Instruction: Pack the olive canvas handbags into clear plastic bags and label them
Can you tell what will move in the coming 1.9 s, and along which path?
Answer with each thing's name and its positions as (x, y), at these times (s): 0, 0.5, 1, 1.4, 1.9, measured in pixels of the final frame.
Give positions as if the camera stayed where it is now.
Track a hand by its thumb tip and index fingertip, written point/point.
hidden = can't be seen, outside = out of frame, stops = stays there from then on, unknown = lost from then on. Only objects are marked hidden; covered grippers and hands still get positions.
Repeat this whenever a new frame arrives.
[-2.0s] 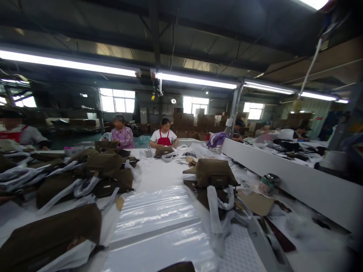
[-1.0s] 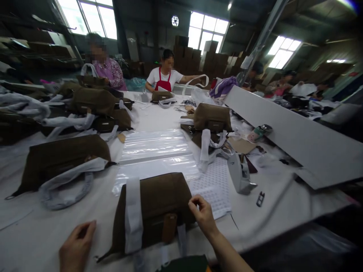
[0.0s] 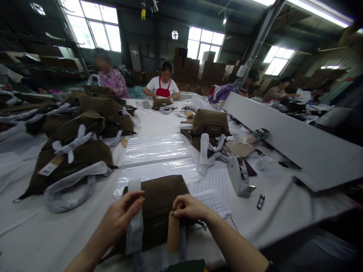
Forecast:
brown cardboard hang tag: (174, 232) (173, 227) (178, 228) (183, 205) (182, 214)
left hand: (140, 203)/(141, 196) (172, 217)/(171, 207) (174, 215)/(174, 208) (175, 213)/(174, 206) (172, 210)/(170, 212)
right hand: (174, 217)/(173, 210) (182, 194)/(182, 195) (181, 228)/(182, 213) (185, 224)/(186, 216) (185, 217)/(184, 218)

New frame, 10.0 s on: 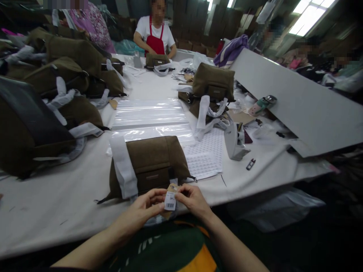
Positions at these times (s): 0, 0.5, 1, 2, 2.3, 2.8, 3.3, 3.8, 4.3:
brown cardboard hang tag: (170, 202) (185, 208) (184, 207) (179, 199) (176, 201) stops
white barcode sticker: (170, 201) (184, 202) (183, 205) (182, 212) (181, 212) (178, 210) (177, 208) stops
left hand: (168, 203)/(171, 194) (183, 208)/(186, 200) (184, 191)/(187, 198) (178, 192)/(171, 184) (173, 194)/(176, 193) (172, 194)/(175, 192) stops
right hand: (175, 195)/(176, 197) (187, 195)/(189, 196) (193, 201)/(190, 203) (184, 205)/(188, 204) (183, 206)/(186, 205) (180, 203)/(183, 203) (178, 202)/(181, 202) stops

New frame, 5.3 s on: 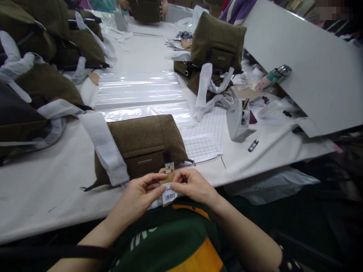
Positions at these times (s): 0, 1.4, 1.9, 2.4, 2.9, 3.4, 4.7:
brown cardboard hang tag: (167, 184) (166, 183) (160, 173) (161, 177) (163, 181) stops
white barcode sticker: (169, 194) (166, 190) (165, 188) stops
left hand: (169, 187)/(168, 177) (165, 182)/(163, 172) (163, 182)/(161, 164) unknown
right hand: (171, 187)/(175, 187) (167, 199)/(164, 193) (158, 188)/(157, 181) unknown

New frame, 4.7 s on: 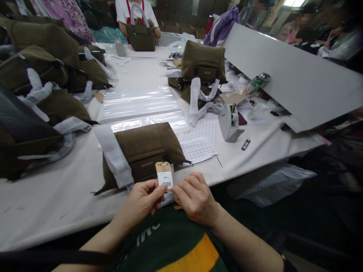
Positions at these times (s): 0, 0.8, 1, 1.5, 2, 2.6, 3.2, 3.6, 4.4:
brown cardboard hang tag: (164, 176) (168, 178) (170, 179) (168, 181) (165, 186) (169, 191) (166, 191) (166, 191) (162, 138)
white barcode sticker: (165, 180) (169, 183) (170, 185) (168, 187) (164, 192) (168, 199) (164, 197) (164, 197) (159, 133)
left hand: (169, 185)/(162, 198) (170, 192)/(165, 203) (170, 193)/(166, 203) (169, 194)/(166, 204) (171, 202)/(170, 204) (166, 204)/(167, 206) (149, 187)/(153, 189) (109, 196)/(110, 195) (101, 171)/(102, 165)
right hand: (176, 193)/(175, 193) (174, 190)/(175, 201) (172, 195)/(170, 204) (170, 195)/(170, 204) (168, 201)/(169, 211) (168, 194)/(170, 201) (169, 190)/(171, 203) (187, 186)/(180, 182) (165, 140)/(168, 132)

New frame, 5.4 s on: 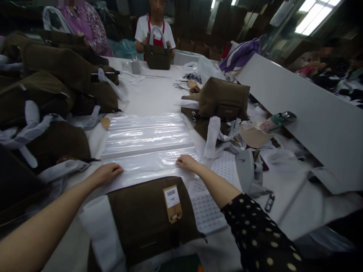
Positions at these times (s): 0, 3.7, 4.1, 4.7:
olive canvas handbag: (146, 223) outside hidden hidden
brown cardboard hang tag: (172, 204) (186, 208) hidden hidden
white barcode sticker: (171, 197) (183, 206) hidden hidden
clear plastic bag: (149, 166) outside outside outside
right hand: (176, 163)/(177, 165) outside unknown

